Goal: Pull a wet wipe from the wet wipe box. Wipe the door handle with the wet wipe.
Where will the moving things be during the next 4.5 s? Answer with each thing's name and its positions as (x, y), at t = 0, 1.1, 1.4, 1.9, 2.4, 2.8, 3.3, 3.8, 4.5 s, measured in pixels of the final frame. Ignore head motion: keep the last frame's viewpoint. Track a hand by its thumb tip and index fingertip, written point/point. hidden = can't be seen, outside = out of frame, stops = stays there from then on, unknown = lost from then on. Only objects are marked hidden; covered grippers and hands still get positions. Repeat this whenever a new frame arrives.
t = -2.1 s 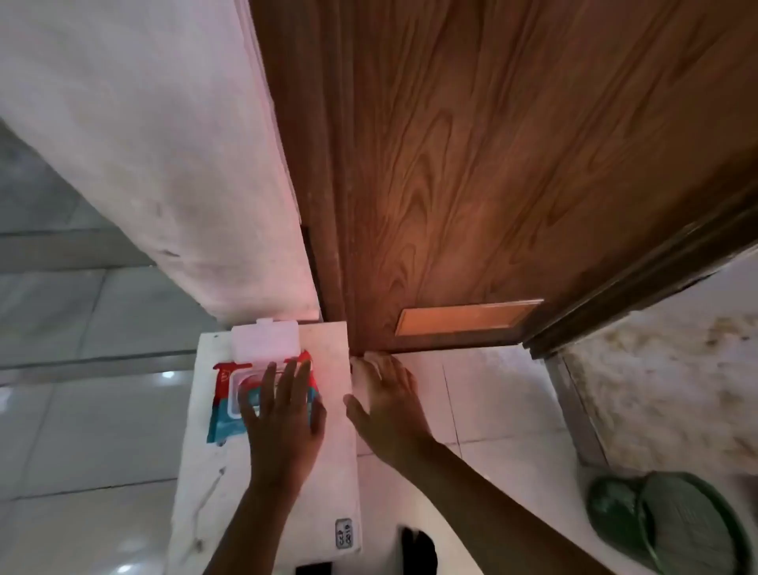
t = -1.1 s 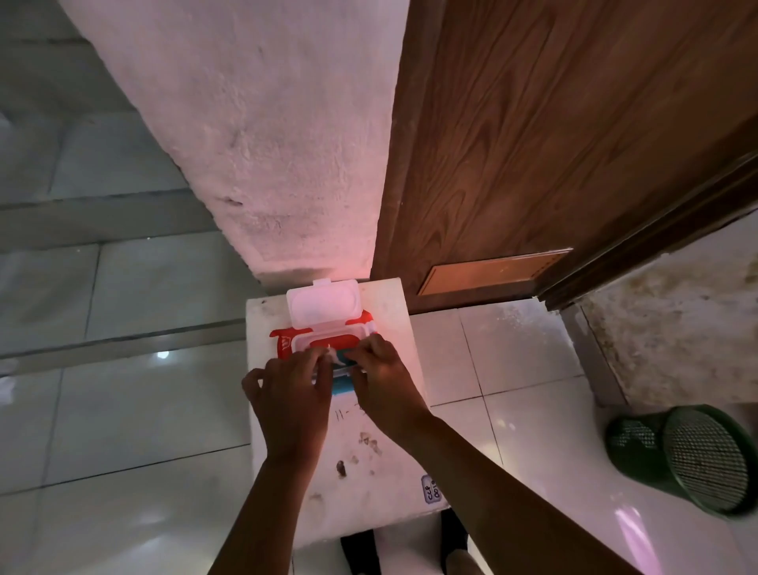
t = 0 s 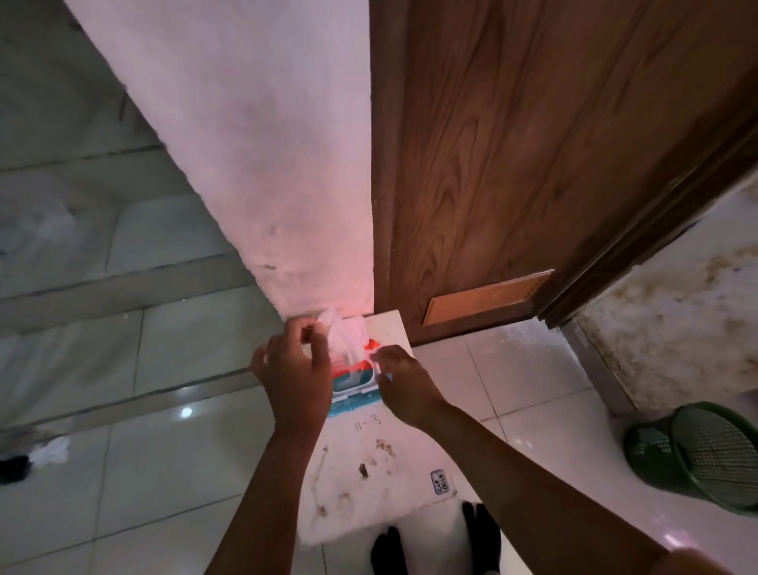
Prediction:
white wet wipe: (338, 338) outside outside outside outside outside outside outside outside
left hand: (322, 321)/(318, 331) outside outside outside outside outside outside outside outside
right hand: (376, 372)/(365, 352) outside outside outside outside outside outside outside outside

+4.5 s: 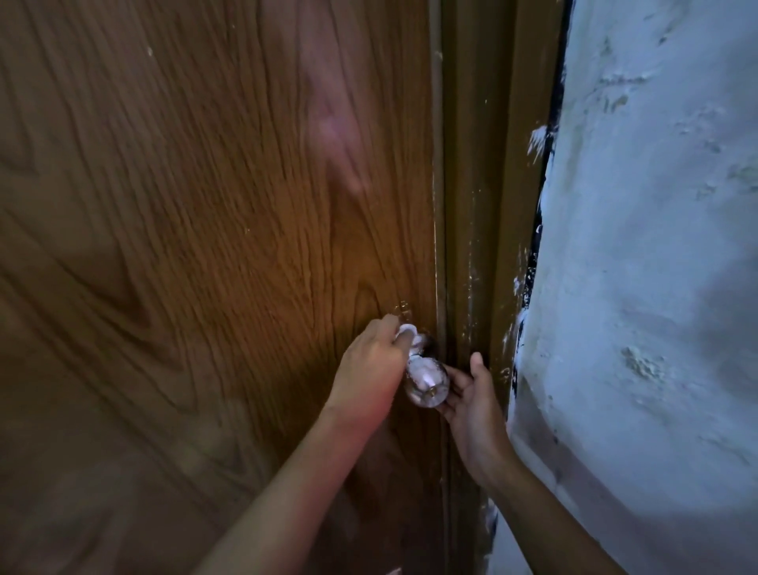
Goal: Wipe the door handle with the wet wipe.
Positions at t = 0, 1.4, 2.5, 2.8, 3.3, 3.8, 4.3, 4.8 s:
white wet wipe: (409, 336) (395, 358) (398, 352) (421, 343) (408, 347) (409, 347) (394, 362) (381, 360)
left hand: (391, 390)/(405, 354) (382, 363)/(397, 344) (380, 353)/(400, 344) (386, 357)/(406, 353) (391, 352)/(412, 338) (390, 349)/(414, 333) (383, 379)/(397, 350) (374, 373)/(379, 351)

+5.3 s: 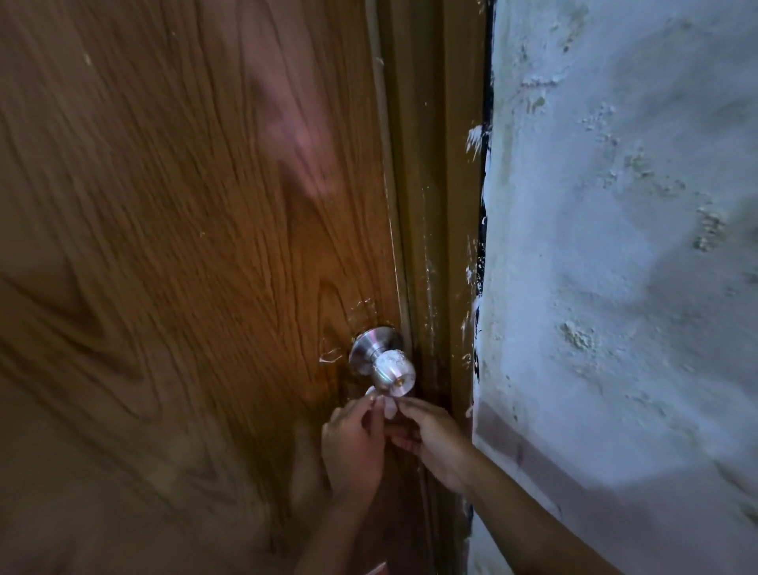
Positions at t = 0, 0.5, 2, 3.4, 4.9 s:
white wet wipe: (384, 403) hidden (354, 346) (392, 339) (384, 369)
left hand: (376, 403)/(383, 404) (346, 389)/(347, 370) (351, 364)/(298, 310) (365, 357)/(335, 279) (355, 370)/(375, 299)
right hand: (396, 399)/(375, 397) (401, 388)/(398, 377) (363, 343)/(361, 360) (406, 334)/(395, 326) (391, 370)/(385, 362)

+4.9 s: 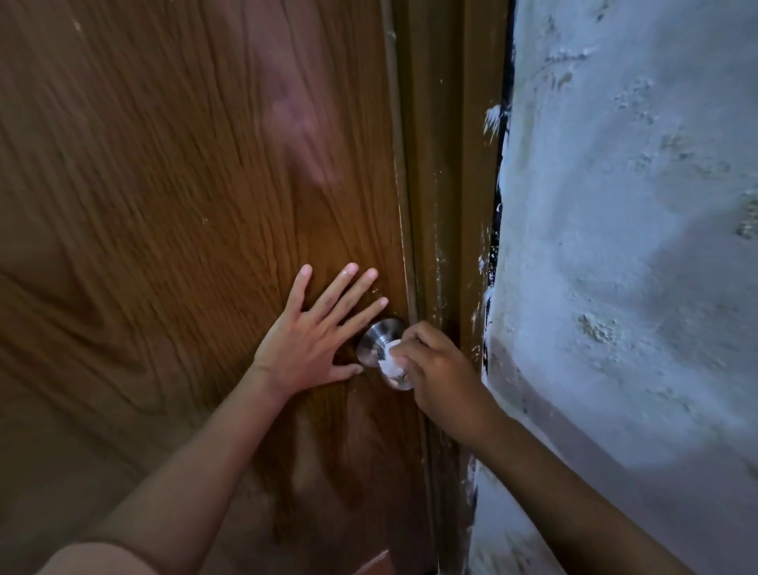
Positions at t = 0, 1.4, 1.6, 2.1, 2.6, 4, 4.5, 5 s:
white wet wipe: (392, 360) (397, 345) (379, 370) (378, 352) (384, 379) (421, 369) (392, 346) (404, 388)
right hand: (400, 362)/(393, 354) (410, 337)/(402, 333) (384, 387)/(382, 363) (382, 346)/(381, 341) (384, 375)/(382, 371) (421, 359)/(412, 351) (397, 367)/(390, 335) (411, 381)/(391, 356)

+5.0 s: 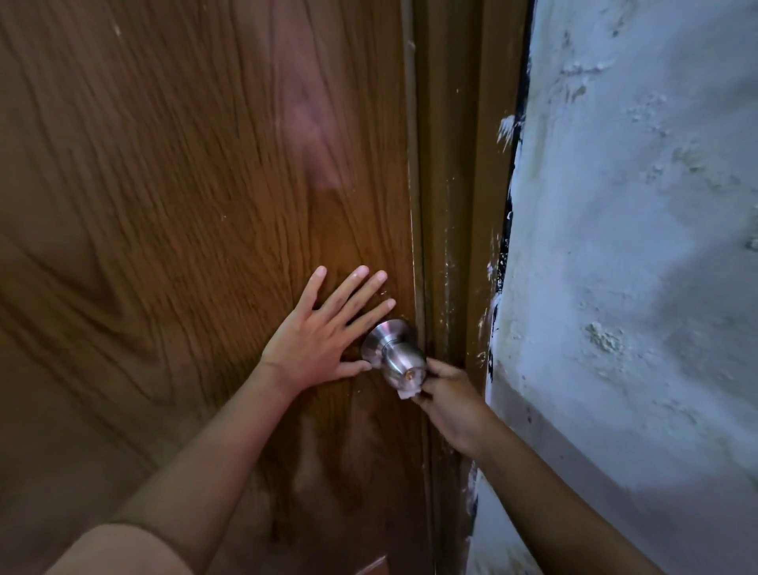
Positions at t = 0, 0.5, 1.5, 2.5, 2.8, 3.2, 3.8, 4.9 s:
white wet wipe: (409, 391) (426, 382) (418, 382) (408, 383) (417, 385) (417, 346) (412, 356) (419, 348)
right hand: (415, 384)/(397, 359) (425, 386)/(418, 372) (421, 388)/(414, 378) (411, 380)/(407, 379) (419, 384)/(419, 382) (434, 350)/(422, 338) (415, 381)/(394, 354) (435, 341)/(417, 337)

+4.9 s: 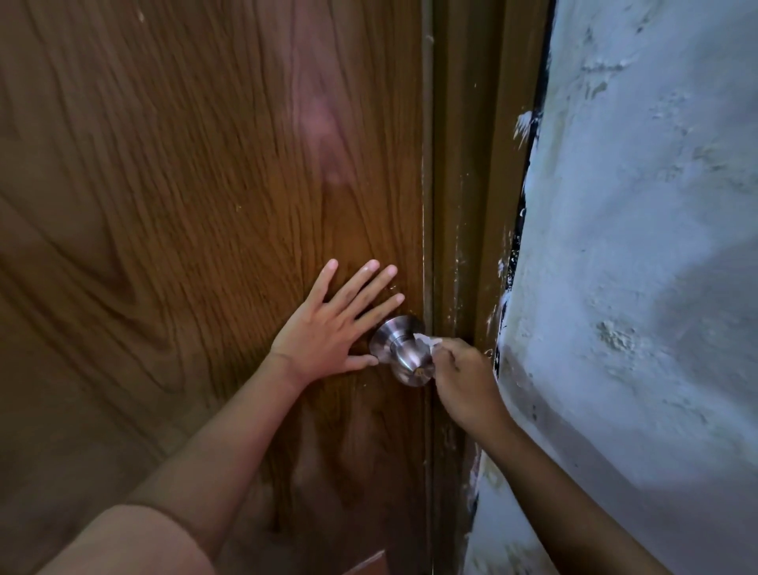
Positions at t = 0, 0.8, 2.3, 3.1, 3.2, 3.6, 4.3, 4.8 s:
white wet wipe: (426, 344) (420, 389) (367, 350) (416, 340) (404, 349) (426, 344) (432, 389) (399, 407)
left hand: (377, 353)/(398, 284) (378, 353)/(399, 284) (370, 352)/(380, 271) (369, 353)/(380, 270) (368, 352)/(379, 271) (369, 354)/(380, 271) (357, 371)/(369, 311) (356, 398)/(365, 387)
right hand: (442, 337)/(425, 333) (429, 344)/(411, 350) (362, 366)/(365, 363) (423, 345)/(415, 327) (407, 357)/(394, 338) (437, 357)/(419, 345) (437, 376)/(431, 368) (410, 403)/(400, 386)

